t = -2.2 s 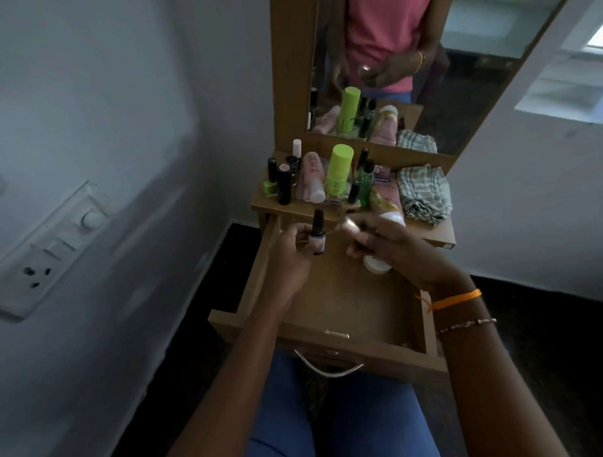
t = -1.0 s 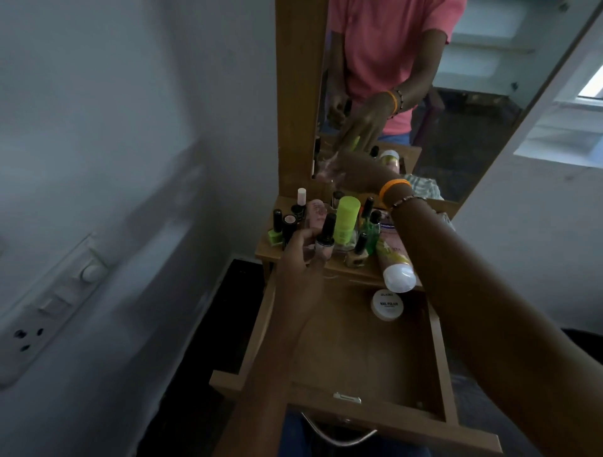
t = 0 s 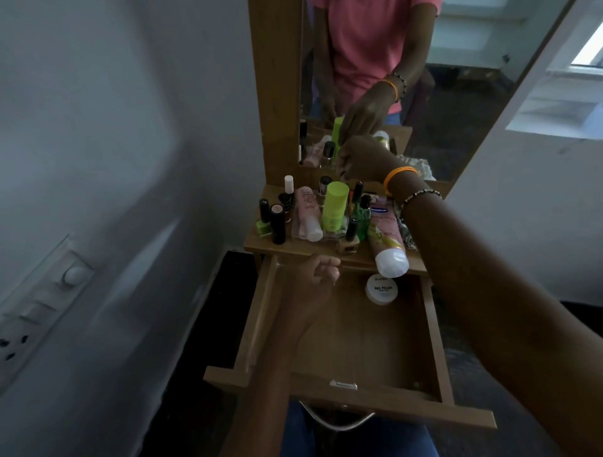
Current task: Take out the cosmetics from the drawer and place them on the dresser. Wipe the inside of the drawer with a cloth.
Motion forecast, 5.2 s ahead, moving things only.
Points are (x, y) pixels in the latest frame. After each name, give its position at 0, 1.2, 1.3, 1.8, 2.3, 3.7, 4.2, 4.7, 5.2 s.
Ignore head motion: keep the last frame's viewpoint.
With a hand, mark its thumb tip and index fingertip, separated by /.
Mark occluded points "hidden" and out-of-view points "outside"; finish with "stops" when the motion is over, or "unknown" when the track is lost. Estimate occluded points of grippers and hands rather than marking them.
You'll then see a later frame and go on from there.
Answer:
round white jar: (382, 289) (375, 293) (368, 305) (405, 209) (381, 206) stops
green and white checked cloth: (407, 231) (407, 231) (407, 231) (407, 231) (407, 231) (450, 349) (271, 336) (267, 340) (264, 348)
left hand: (335, 269)/(341, 263) (345, 309)/(350, 295) (343, 305)/(348, 294) (342, 305)/(349, 296) (349, 295)/(346, 296) (292, 288)/(302, 287) (253, 312)/(256, 309) (250, 332)/(254, 319) (236, 336)/(250, 316)
right hand: (348, 175)/(341, 172) (367, 299)/(389, 275) (358, 315)/(378, 287) (388, 220)/(409, 201) (378, 208)/(384, 199) (432, 322)/(425, 306) (263, 314)/(264, 319) (271, 338)/(274, 316) (261, 354)/(267, 323)

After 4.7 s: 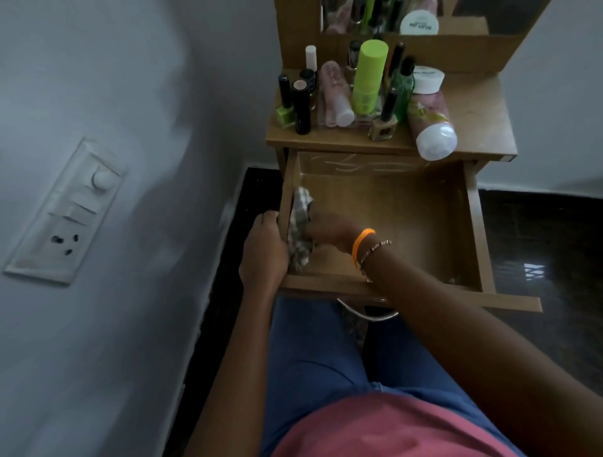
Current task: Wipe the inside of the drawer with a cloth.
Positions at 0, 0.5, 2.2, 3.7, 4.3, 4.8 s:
green and white checked cloth: (301, 228) (298, 235) (395, 178) (431, 179) (306, 204) (321, 263)
left hand: (281, 225)/(284, 215) (268, 231)/(280, 214) (299, 227)/(283, 183) (290, 224)/(281, 183) (278, 218)/(281, 186) (280, 222)/(281, 183)
right hand: (302, 233)/(304, 215) (294, 247)/(297, 221) (403, 186)/(391, 189) (419, 181)/(434, 168) (310, 201)/(307, 182) (311, 258)/(300, 261)

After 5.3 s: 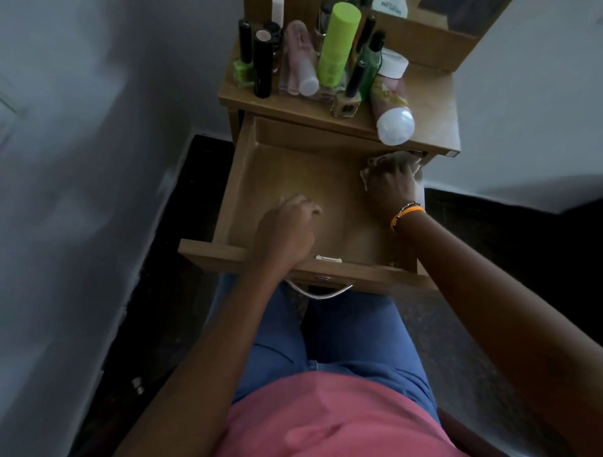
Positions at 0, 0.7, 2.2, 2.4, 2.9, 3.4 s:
green and white checked cloth: (388, 167) (392, 173) (295, 243) (351, 249) (274, 239) (288, 174)
left hand: (302, 212)/(321, 204) (308, 217)/(317, 214) (257, 192)/(280, 188) (214, 197)/(234, 190) (218, 206)/(223, 193) (218, 203)/(219, 173)
right hand: (370, 177)/(371, 172) (380, 183)/(382, 180) (285, 240)/(272, 237) (348, 245)/(327, 247) (266, 234)/(251, 227) (304, 163)/(295, 155)

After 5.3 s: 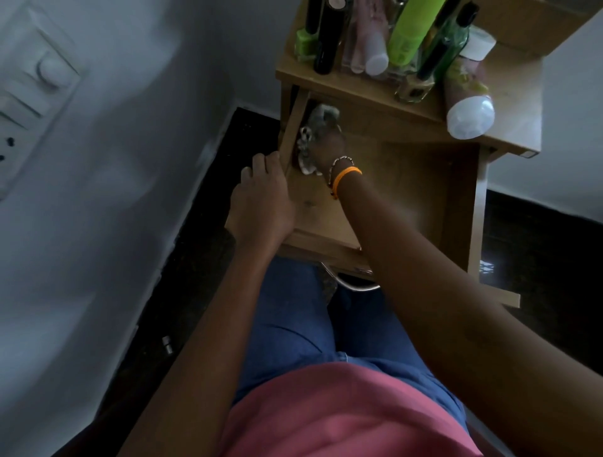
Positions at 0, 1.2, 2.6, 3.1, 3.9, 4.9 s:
green and white checked cloth: (317, 137) (419, 172) (311, 225) (408, 247) (420, 202) (330, 191)
left hand: (279, 185)/(271, 148) (335, 196)/(336, 169) (310, 212)/(288, 178) (340, 216)/(325, 182) (331, 196)/(323, 190) (326, 189)/(327, 202)
right hand: (313, 136)/(326, 115) (406, 179)/(410, 169) (294, 225)/(276, 221) (406, 246)/(392, 245) (425, 178)/(424, 179) (316, 231)/(311, 220)

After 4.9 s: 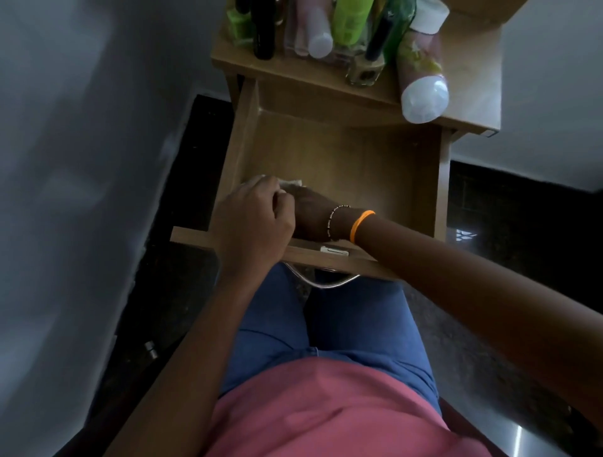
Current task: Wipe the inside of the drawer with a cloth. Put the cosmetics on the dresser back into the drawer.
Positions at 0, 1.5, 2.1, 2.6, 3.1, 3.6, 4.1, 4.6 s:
round white jar: (429, 16) (429, 16) (429, 16) (429, 16) (429, 16) (429, 16) (420, 9) (492, 22)
green and white checked cloth: (290, 186) (374, 236) (494, 187) outside (555, 34) (550, 8) (550, 26) (550, 26)
left hand: (277, 189)/(281, 202) (291, 182)/(286, 204) (402, 165)/(402, 145) (435, 136)/(434, 116) (427, 125)/(441, 116) (414, 126)/(427, 118) (389, 114)/(401, 105) (379, 134)/(394, 128)
right hand: (279, 229)/(273, 218) (348, 199)/(326, 192) (407, 177)/(395, 158) (577, 88)/outside (490, 68)/(473, 48) (461, 55)/(456, 43) (402, 22)/outside (465, 45)/outside

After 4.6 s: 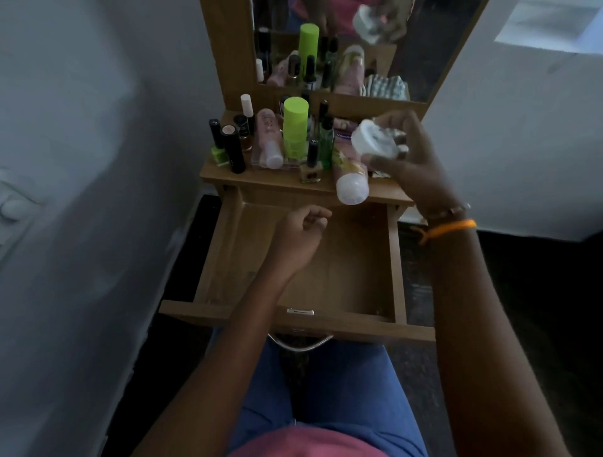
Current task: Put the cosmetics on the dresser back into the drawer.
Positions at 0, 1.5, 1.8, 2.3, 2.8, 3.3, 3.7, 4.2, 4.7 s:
round white jar: (375, 142) (325, 243) stops
pink Vaseline lotion tube: (348, 164) (349, 160) (357, 157) (383, 155) (382, 244) (325, 266) (316, 272) (318, 266) (328, 269)
left hand: (322, 216)/(333, 211) (305, 251)/(317, 250) (307, 252)/(317, 250) (309, 251)/(317, 250) (311, 219)/(320, 226) (277, 251)/(288, 243) (288, 285)/(284, 247) (289, 276)/(286, 239) (309, 276)/(313, 240)
right hand: (361, 157)/(373, 129) (347, 194)/(361, 162) (354, 184)/(378, 161) (380, 176)/(419, 163) (409, 264)/(436, 246) (355, 261)/(361, 251) (345, 291)/(338, 256) (347, 275)/(339, 243) (361, 149)/(346, 143)

